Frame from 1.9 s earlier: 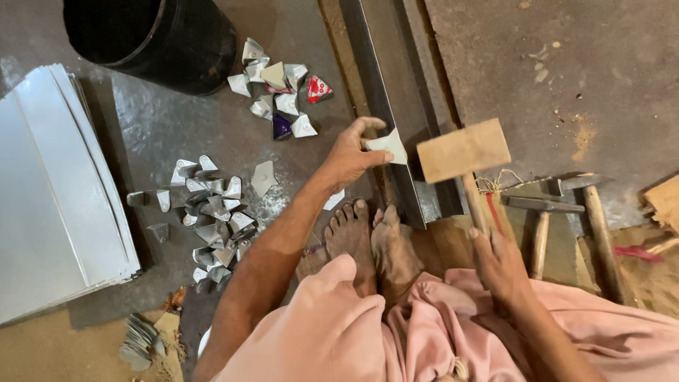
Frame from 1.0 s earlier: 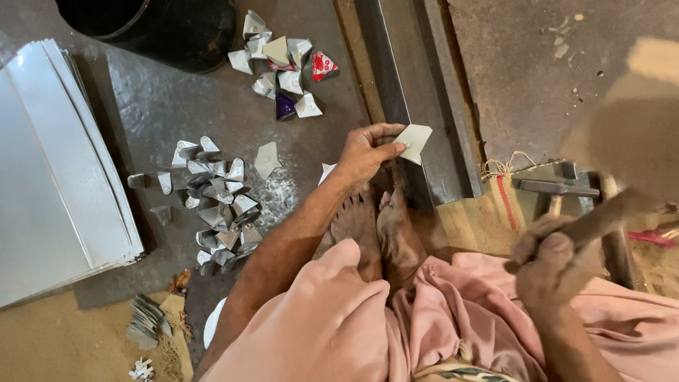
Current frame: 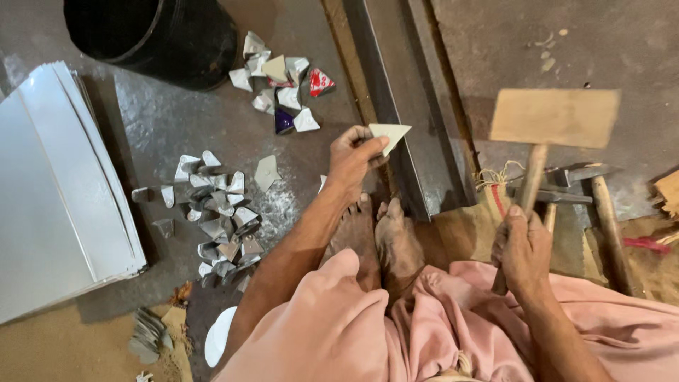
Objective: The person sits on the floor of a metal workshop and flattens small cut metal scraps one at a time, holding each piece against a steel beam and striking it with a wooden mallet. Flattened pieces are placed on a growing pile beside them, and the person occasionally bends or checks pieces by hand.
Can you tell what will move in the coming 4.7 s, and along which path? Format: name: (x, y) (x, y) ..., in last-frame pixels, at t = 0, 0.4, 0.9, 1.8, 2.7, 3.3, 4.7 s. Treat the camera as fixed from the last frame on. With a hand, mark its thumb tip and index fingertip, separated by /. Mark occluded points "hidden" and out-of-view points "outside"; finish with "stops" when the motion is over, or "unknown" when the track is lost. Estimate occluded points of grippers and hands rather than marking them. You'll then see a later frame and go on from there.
wooden mallet: (554, 120) (451, 122) (458, 142) (460, 142) (572, 108) (506, 108) (562, 148)
metal scrap with purple back: (389, 136) (385, 134) (313, 82) (309, 98) stops
metal scrap with purple back: (266, 174) (266, 174) (266, 174) (335, 151) (399, 145) (399, 146) (406, 137)
left hand: (386, 139)/(379, 138) (388, 134)/(380, 133) (307, 102)/(294, 87) (333, 159)/(332, 136) (398, 143)/(400, 133) stops
right hand: (517, 207)/(510, 224) (468, 215)/(484, 212) (471, 220)/(474, 246) (470, 218)/(474, 239) (518, 223)/(518, 226) (504, 199)/(497, 223) (502, 217)/(509, 213)

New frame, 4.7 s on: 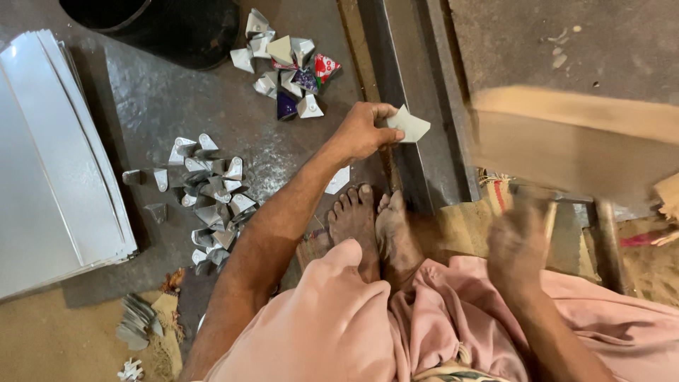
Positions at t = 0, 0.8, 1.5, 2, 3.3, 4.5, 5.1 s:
wooden mallet: (573, 143) (478, 120) (509, 121) (550, 94) (572, 89) (463, 139) (462, 139)
metal scrap with purple back: (408, 125) (401, 123) (414, 140) (414, 142) (399, 116) (306, 96) (306, 96)
white metal scrap: (338, 180) (338, 180) (338, 180) (338, 180) (338, 180) (338, 180) (372, 147)
left hand: (404, 133)/(405, 120) (403, 132)/(399, 112) (407, 141)/(408, 129) (410, 141)/(412, 130) (397, 115)/(392, 118) (312, 132)/(300, 107) (374, 141)/(374, 135)
right hand: (506, 214)/(512, 210) (471, 211)/(472, 228) (501, 213)/(498, 231) (518, 195)/(504, 212) (513, 185)/(502, 205) (467, 218)/(470, 242) (472, 216)/(471, 237)

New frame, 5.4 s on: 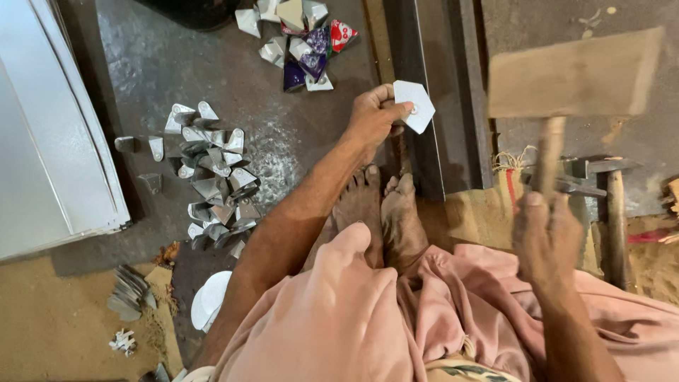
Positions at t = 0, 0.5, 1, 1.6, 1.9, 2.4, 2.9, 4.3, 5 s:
wooden mallet: (571, 76) (542, 70) outside (481, 121) (487, 118) (489, 85) outside (547, 75) (495, 65)
white metal scrap: (414, 106) (418, 103) (418, 102) (408, 92) (413, 97) (417, 101) (420, 100) (409, 100) (418, 93)
left hand: (414, 102)/(414, 96) (419, 101)/(423, 90) (417, 102)/(420, 94) (396, 102)/(407, 73) (414, 99)/(414, 86) (419, 104)/(417, 97) (413, 105)/(413, 99) (405, 106)/(402, 92) (413, 103)/(410, 92)
right hand: (537, 196)/(526, 208) (518, 191)/(509, 202) (593, 189)/(557, 199) (482, 204)/(478, 228) (490, 202)/(484, 232) (499, 184)/(507, 182) (580, 174)/(551, 192) (528, 190)/(535, 196) (510, 171)/(513, 176)

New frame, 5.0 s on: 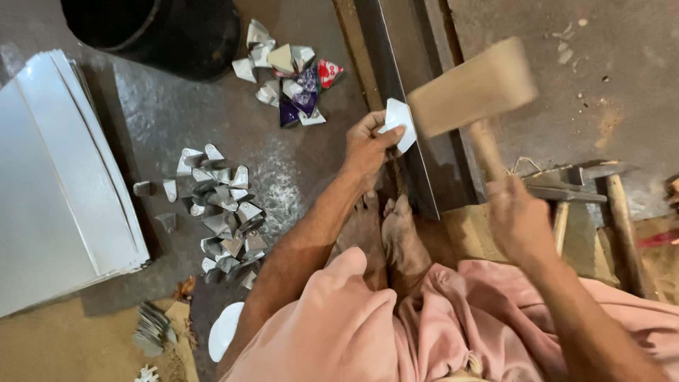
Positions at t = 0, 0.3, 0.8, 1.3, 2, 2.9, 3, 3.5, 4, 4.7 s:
wooden mallet: (472, 89) (490, 101) (489, 133) (474, 135) (478, 105) (489, 133) (487, 133) (540, 90) (630, 81) (617, 82)
white metal scrap: (400, 124) (399, 125) (384, 126) (394, 123) (397, 122) (372, 111) (390, 111) (419, 134) (415, 137) (399, 117)
left hand: (401, 129)/(398, 119) (401, 132)/(398, 120) (381, 130)/(386, 113) (393, 135)/(391, 113) (397, 128)/(398, 108) (374, 124)/(371, 90) (379, 129)/(368, 85) (402, 139)/(406, 125) (403, 138)/(406, 127) (392, 121)/(385, 117)
right hand: (500, 187)/(505, 191) (517, 189)/(502, 210) (493, 214)/(486, 236) (487, 215)/(484, 237) (497, 207)/(505, 211) (491, 214)/(488, 235) (490, 215)/(487, 234) (523, 207)/(520, 218) (535, 193)/(519, 208) (556, 200)/(533, 207)

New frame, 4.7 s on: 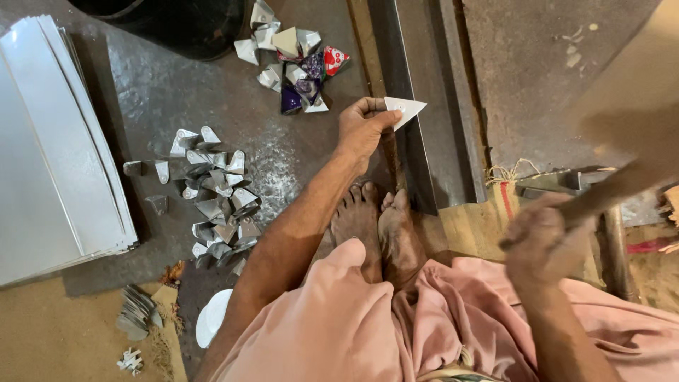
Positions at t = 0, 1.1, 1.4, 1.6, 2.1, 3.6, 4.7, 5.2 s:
wooden mallet: (637, 85) hidden hidden hidden hidden hidden hidden (553, 150)
white metal scrap: (403, 110) (313, 80) (313, 80) (313, 80) (313, 80) hidden hidden hidden
long steel beam: (426, 95) (426, 95) (426, 95) (426, 95) (426, 95) (410, 31) (417, 54) (442, 70)
left hand: (399, 113)/(392, 108) (289, 131)/(268, 113) (317, 273)/(315, 262) (281, 324)/(268, 314) outside/(166, 380) (360, 207)/(349, 191) (426, 179)/(430, 182) (461, 179)/(449, 176)
right hand: (564, 202)/(539, 208) (434, 205)/(443, 215) (392, 242)/(403, 245) (357, 266)/(368, 264) (454, 266)/(469, 262) (410, 137)/(429, 140) (421, 142)/(449, 143) (474, 125)/(472, 136)

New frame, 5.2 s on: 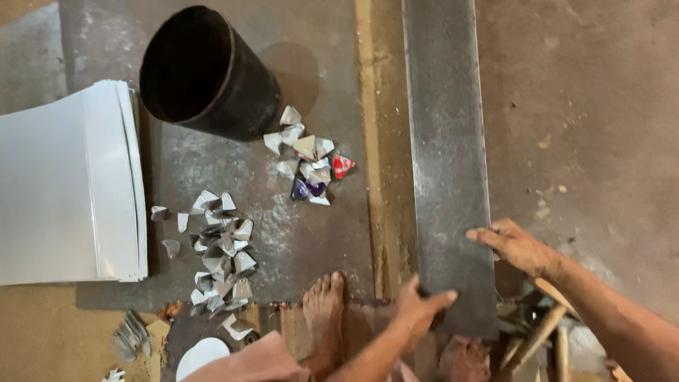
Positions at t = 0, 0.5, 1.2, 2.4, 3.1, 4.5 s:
wooden mallet: (552, 292) (552, 292) (577, 298) (558, 319) stops
long steel beam: (448, 164) (440, 179) (424, 178) (437, 281) stops
left hand: (450, 296)/(439, 283) (439, 299)/(414, 281) (427, 244)/(382, 204) outside/(357, 361) outside (433, 319)/(433, 326)
right hand: (475, 235)/(473, 241) (459, 307)/(469, 302) (521, 327)/(536, 316) outside outside outside

